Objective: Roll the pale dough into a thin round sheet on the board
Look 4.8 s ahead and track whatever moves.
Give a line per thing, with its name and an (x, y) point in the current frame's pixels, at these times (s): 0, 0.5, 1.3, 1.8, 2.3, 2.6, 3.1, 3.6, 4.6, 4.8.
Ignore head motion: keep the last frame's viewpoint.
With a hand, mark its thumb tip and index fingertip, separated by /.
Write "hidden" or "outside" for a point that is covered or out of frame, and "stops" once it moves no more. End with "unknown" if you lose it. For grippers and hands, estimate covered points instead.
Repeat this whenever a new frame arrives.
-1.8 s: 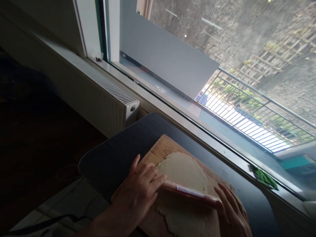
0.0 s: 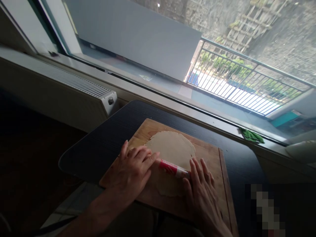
wooden rolling pin with red and white label: (163, 165) (165, 159) (178, 164) (185, 180) (175, 152) (173, 161) (173, 163) (166, 153) (171, 164) (165, 159)
left hand: (148, 165)/(161, 154) (154, 162)/(162, 152) (182, 141)/(176, 134) (177, 137)/(173, 136) (177, 154)/(176, 151) (171, 164)/(178, 154) (165, 174)/(172, 160) (157, 167)/(162, 152) (160, 180)/(168, 165) (156, 170)/(160, 155)
right hand: (187, 176)/(190, 159) (187, 145)/(189, 136) (202, 184)/(201, 181) (217, 201)/(216, 197) (197, 133)/(196, 128) (197, 152)/(196, 142) (192, 138)/(191, 130) (174, 119)/(176, 115) (193, 147)/(188, 139) (179, 129)/(178, 124)

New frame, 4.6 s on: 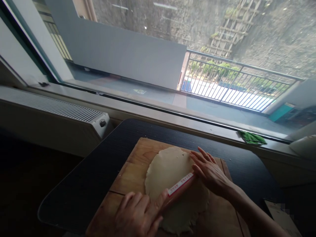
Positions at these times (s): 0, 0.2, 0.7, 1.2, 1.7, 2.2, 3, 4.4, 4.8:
wooden rolling pin with red and white label: (172, 191) (164, 185) (172, 198) (167, 186) (203, 179) (202, 186) (205, 185) (209, 194) (214, 186)
left hand: (160, 216)/(168, 194) (154, 204)/(157, 182) (157, 221)/(167, 197) (150, 201)/(161, 182) (201, 140)/(196, 133) (190, 150)/(190, 144) (194, 149)/(192, 144) (198, 163)/(196, 153) (216, 154)/(210, 149)
right hand: (193, 164)/(187, 155) (175, 145)/(175, 139) (204, 176)/(201, 160) (193, 163)/(188, 153) (221, 203)/(217, 189) (224, 219)/(221, 199) (229, 224)/(227, 202) (233, 229)/(228, 207) (236, 220)/(232, 200)

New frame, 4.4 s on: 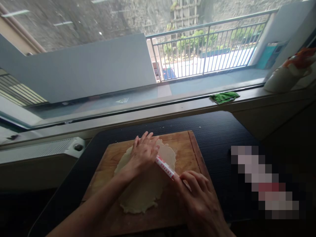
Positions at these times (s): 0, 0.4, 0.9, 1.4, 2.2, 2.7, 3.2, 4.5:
wooden rolling pin with red and white label: (167, 169) (175, 160) (174, 159) (180, 153) (158, 168) (163, 164) (163, 163) (159, 165)
pale round dough sheet: (145, 176) (145, 176) (145, 176) (145, 174) (128, 181) stops
left hand: (158, 146)/(159, 137) (175, 131)/(175, 128) (172, 131)/(172, 127) (144, 145)/(138, 143) (113, 154)/(112, 155) (159, 124)/(160, 123) (159, 125)/(159, 121) (152, 130)/(151, 125)
right hand: (183, 191)/(175, 175) (188, 182)/(184, 166) (182, 176)/(179, 162) (189, 166)/(189, 156) (178, 184)/(172, 171) (176, 188)/(172, 172) (177, 189)/(173, 171) (172, 186)/(168, 170)

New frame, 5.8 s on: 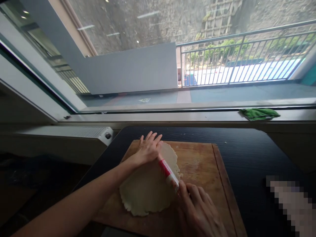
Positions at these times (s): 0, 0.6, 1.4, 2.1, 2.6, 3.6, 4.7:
wooden rolling pin with red and white label: (169, 174) (165, 172) (163, 177) (169, 179) (185, 173) (170, 183) (179, 173)
left hand: (162, 141)/(162, 135) (160, 143)/(161, 136) (159, 148)/(161, 139) (174, 149)/(175, 141) (197, 138)/(193, 130) (175, 153)/(176, 143) (181, 141)/(181, 133)
right hand: (186, 201)/(180, 183) (182, 202)/(173, 184) (176, 208)/(169, 187) (183, 212)/(177, 190) (202, 207)/(198, 187) (182, 217)/(178, 195) (195, 193)/(192, 178)

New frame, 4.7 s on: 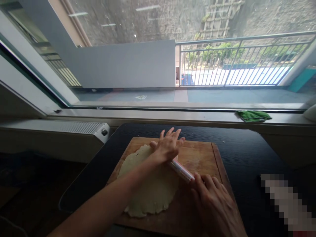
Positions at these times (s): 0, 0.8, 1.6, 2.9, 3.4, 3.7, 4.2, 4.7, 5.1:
wooden rolling pin with red and white label: (181, 170) (185, 163) (185, 162) (203, 169) (184, 173) (168, 173) (164, 175) (175, 170) (172, 172)
left hand: (182, 139)/(181, 132) (188, 126)/(184, 122) (184, 130)/(182, 125) (165, 149)/(162, 147) (134, 150)/(132, 151) (164, 140)/(162, 132) (163, 144)/(162, 137) (176, 134)/(174, 130) (168, 140)/(166, 134)
right hand: (196, 189)/(193, 174) (202, 186)/(199, 173) (202, 182)/(200, 168) (216, 190)/(214, 179) (201, 199)/(197, 187) (183, 196)/(180, 183) (185, 205)/(178, 187) (196, 198)/(191, 182) (193, 201)/(189, 183)

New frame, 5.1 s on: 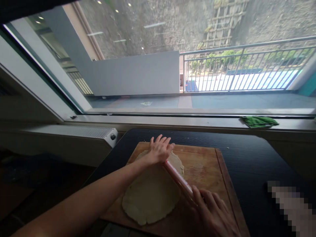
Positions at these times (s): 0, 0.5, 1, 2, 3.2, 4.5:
wooden rolling pin with red and white label: (177, 176) (171, 179) (183, 174) (165, 182) (180, 175) (181, 178)
left hand: (173, 144)/(171, 139) (167, 150)/(166, 142) (181, 138)/(178, 132) (161, 153)/(161, 143) (185, 137)/(182, 130) (186, 139)/(183, 133)
right hand: (197, 206)/(192, 187) (192, 209)/(185, 192) (203, 202)/(201, 184) (183, 212)/(179, 192) (195, 208)/(191, 189) (194, 209)/(189, 188)

